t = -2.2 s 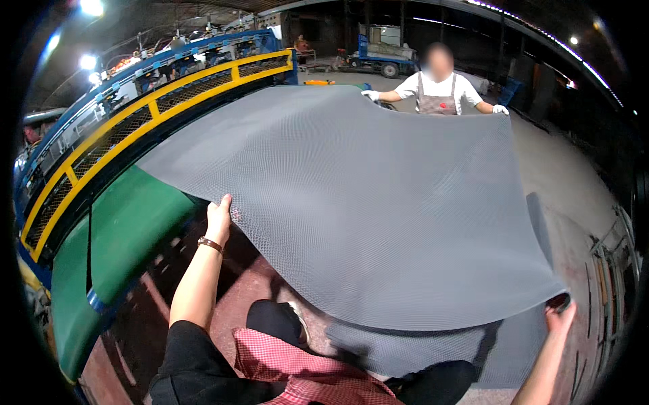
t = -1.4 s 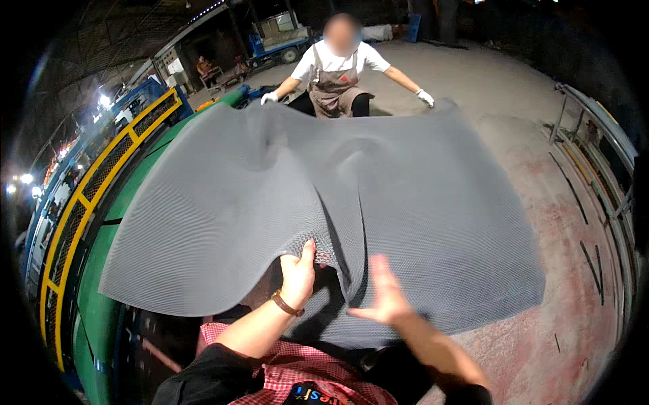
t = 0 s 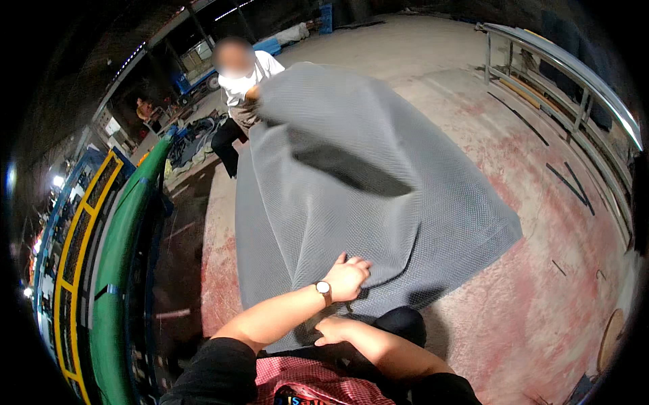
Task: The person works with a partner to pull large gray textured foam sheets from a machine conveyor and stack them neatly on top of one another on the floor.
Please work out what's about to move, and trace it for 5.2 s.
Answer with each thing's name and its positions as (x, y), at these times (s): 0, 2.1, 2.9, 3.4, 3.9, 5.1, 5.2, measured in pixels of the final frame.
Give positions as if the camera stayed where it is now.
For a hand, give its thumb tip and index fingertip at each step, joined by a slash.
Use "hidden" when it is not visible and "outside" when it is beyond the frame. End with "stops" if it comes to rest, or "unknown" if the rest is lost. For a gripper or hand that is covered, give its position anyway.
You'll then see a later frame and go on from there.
gray textured foam sheet: (350, 187) (306, 201) (337, 207) (355, 207) (328, 197) (302, 213) (302, 213)
gray textured foam sheet: hidden (111, 230) (111, 230) (111, 230) (111, 230) (112, 258) (116, 264)
left hand: (354, 286)/(361, 276) (295, 323)/(281, 301) (258, 327)/(252, 326) (248, 324)/(243, 325) (258, 322)/(247, 330) (159, 341)/(160, 345) (159, 338)/(157, 348)
right hand: (317, 344)/(322, 332) (451, 201)/(440, 202) (476, 228)/(468, 234) (470, 255)/(476, 258) (477, 234)/(472, 239) (354, 267)/(355, 267) (307, 284)/(310, 283)

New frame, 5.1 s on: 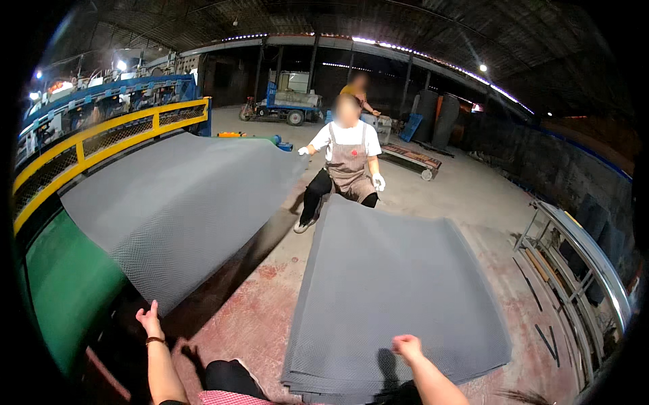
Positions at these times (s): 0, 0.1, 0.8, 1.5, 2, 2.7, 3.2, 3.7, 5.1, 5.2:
gray textured foam sheet: (182, 197) (181, 206) (189, 211) (177, 220) (229, 218) (250, 227) (259, 230) (271, 237) (260, 243) (278, 240)
left hand: (149, 305)/(142, 308) (151, 304)/(136, 308) (193, 284)/(203, 279) (114, 275)/(128, 278) (118, 263)/(132, 267) (127, 269)/(138, 273) (120, 270)/(127, 273) (115, 268)/(122, 270) (117, 244)/(123, 254) (121, 241)/(128, 252)
right hand: (404, 343)/(403, 344) (368, 342)/(369, 342) (255, 290)/(245, 295) (305, 294)/(304, 290) (337, 297)/(332, 293) (364, 301)/(361, 297) (396, 294)/(394, 291) (431, 282)/(429, 279) (462, 284)/(463, 284) (466, 284)/(466, 285)

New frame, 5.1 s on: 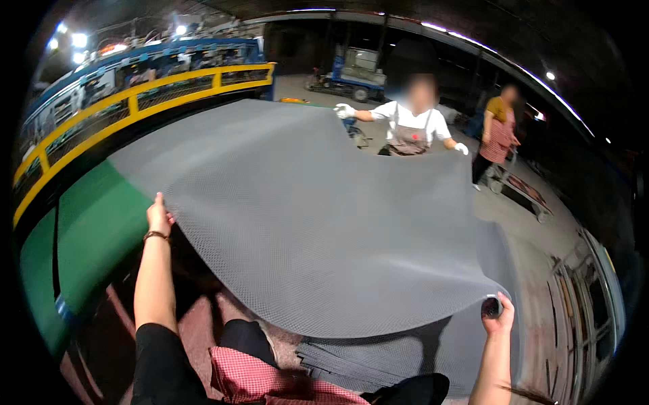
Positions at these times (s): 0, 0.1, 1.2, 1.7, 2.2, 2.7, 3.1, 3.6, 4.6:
gray textured foam sheet: (319, 208) (337, 208) (463, 269) (460, 293) (462, 293) (453, 300) (459, 302) (453, 304) (431, 292)
left hand: (167, 189)/(171, 199) (171, 186)/(176, 198) (440, 337)/(467, 328) (422, 373)/(444, 360) (408, 372)/(428, 370) (305, 351)/(318, 346) (301, 350)/(320, 334) (283, 342)/(301, 328) (198, 240)/(193, 220)
right hand: (504, 295)/(504, 296) (507, 297)/(507, 297) (511, 367)/(520, 360) (488, 358)/(486, 363) (501, 360)/(497, 364) (459, 370)/(449, 372) (476, 359)/(491, 347) (488, 385)/(482, 393) (462, 363)/(471, 358)

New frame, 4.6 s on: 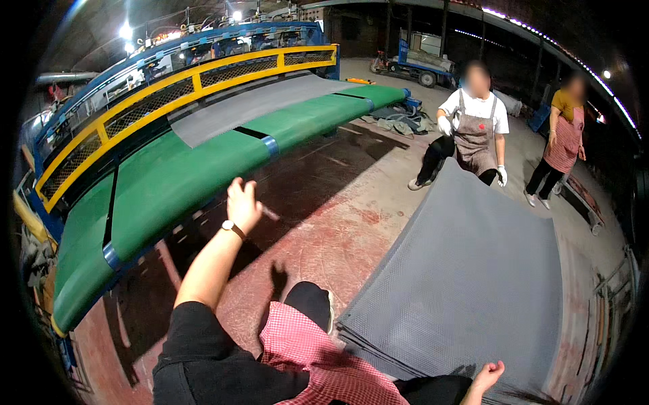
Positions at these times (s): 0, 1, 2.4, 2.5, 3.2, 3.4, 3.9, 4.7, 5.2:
gray textured foam sheet: (248, 104) (266, 106) (300, 114) (299, 115) (308, 124) (310, 124) (307, 141) (324, 152) (345, 150)
left hand: (256, 203)/(252, 184) (217, 165)/(210, 153) (233, 159)/(231, 158) (235, 159)/(233, 158) (271, 175)/(266, 182) (281, 184)/(277, 193) (317, 230)/(312, 231) (237, 220)/(235, 215) (233, 211)/(233, 211)
right hand: (490, 366)/(500, 362) (472, 369)/(477, 365) (462, 363)/(466, 362) (462, 362)/(466, 362) (411, 316)/(414, 314) (373, 269)/(367, 273) (335, 210)/(312, 223) (370, 242)/(373, 243) (405, 247)/(405, 246)

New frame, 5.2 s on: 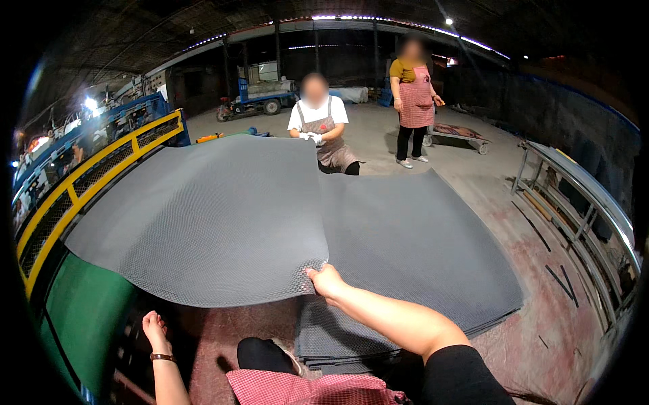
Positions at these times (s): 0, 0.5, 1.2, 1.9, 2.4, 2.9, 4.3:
gray textured foam sheet: (218, 211) (228, 212) (216, 218) (260, 223) (272, 219) (276, 226) (335, 210)
left hand: (153, 312)/(153, 312) (135, 297)/(140, 299) (127, 287)/(137, 289) (125, 285)/(130, 286) (130, 273)/(133, 278) (133, 281)/(141, 280) (113, 220)/(107, 213)
right hand: (305, 268)/(305, 268) (331, 265)/(332, 267) (369, 259)/(369, 253) (430, 231)/(427, 233) (441, 233)/(439, 235) (455, 228)/(453, 229) (522, 214)/(519, 215)

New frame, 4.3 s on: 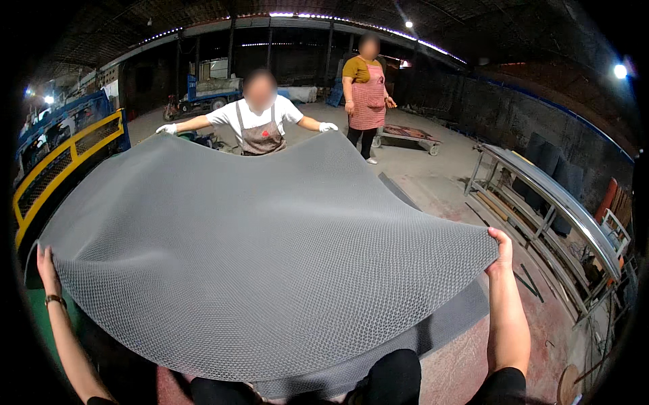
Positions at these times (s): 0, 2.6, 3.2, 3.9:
gray textured foam sheet: (259, 243) (350, 271) (356, 275) (362, 276)
left hand: (44, 245)/(39, 237) (303, 381)/(315, 369) (293, 380)/(309, 368) (257, 368)/(230, 356)
right hand: (488, 230)/(484, 232) (426, 305)/(431, 301) (466, 282)/(457, 284) (448, 327)/(444, 328)

